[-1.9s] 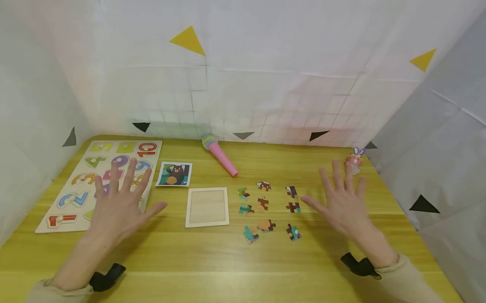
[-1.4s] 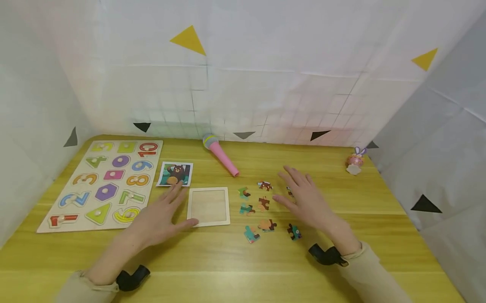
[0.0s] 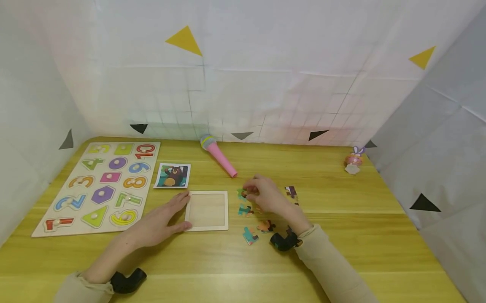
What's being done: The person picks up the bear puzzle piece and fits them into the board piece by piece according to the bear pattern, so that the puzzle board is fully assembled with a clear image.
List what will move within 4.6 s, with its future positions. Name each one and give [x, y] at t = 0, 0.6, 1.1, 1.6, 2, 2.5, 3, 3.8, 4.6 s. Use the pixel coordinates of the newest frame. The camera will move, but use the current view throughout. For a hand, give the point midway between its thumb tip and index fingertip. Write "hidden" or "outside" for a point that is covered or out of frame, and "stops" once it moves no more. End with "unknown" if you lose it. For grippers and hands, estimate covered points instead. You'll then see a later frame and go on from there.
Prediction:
green bear-puzzle corner piece: [241, 194] [240, 195] [236, 195] [224, 198] [208, 201] [199, 204] [196, 201] stops
right hand: [249, 193] [250, 194] [246, 193] [233, 195] [218, 200] [208, 202] [204, 200] stops

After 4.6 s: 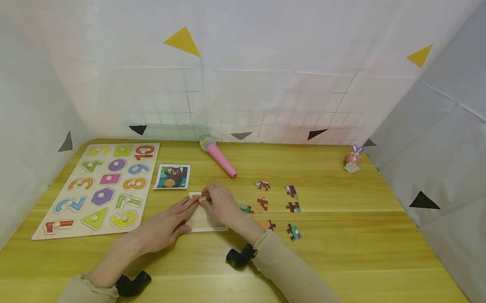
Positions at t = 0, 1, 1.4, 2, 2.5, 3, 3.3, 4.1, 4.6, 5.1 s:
brown bear-face puzzle piece: [263, 186] [263, 186] [263, 186] [263, 184] [263, 184] [263, 185] [263, 186] [258, 185] [248, 184] [234, 189]
right hand: [206, 198] [248, 186] [264, 182] [270, 185] [269, 186] [270, 187] [271, 187] [266, 185] [255, 185] [239, 191]

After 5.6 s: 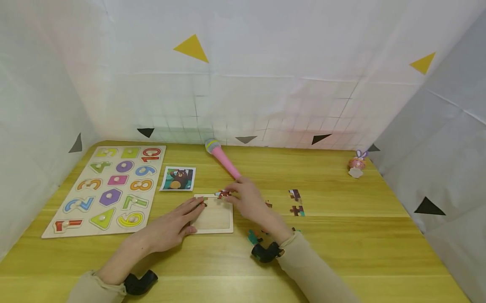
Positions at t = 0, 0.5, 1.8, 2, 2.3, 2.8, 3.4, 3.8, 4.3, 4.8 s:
brown bear-face puzzle piece: [222, 194] [213, 199] stops
right hand: [229, 194] [219, 199] stops

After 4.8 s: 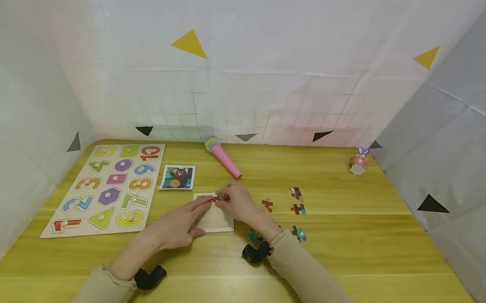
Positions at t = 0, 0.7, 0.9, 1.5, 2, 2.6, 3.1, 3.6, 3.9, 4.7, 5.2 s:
right hand: [220, 199] [221, 199] [222, 200] [240, 199] [268, 195] [290, 190] [300, 189] [303, 190] stops

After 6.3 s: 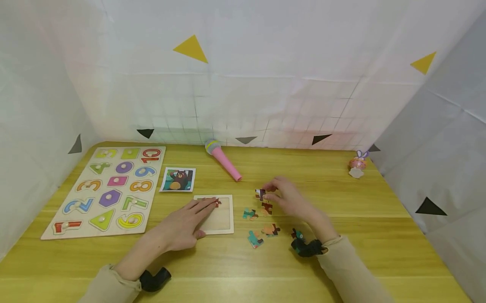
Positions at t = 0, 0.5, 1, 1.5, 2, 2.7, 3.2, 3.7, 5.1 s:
dark purple bear-puzzle corner piece: [260, 194] [236, 200] [226, 203] stops
right hand: [268, 194] [243, 199] [234, 202] stops

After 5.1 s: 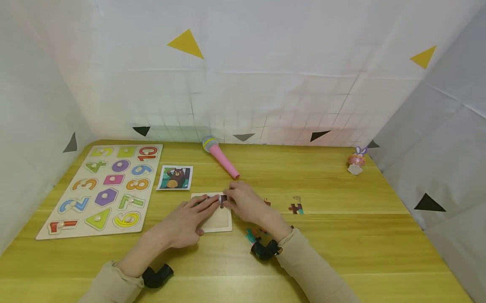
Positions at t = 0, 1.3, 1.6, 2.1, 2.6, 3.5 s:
left hand: [217, 214] [202, 219] stops
right hand: [228, 201] [229, 202] [228, 202] [228, 201] [228, 200] [244, 195]

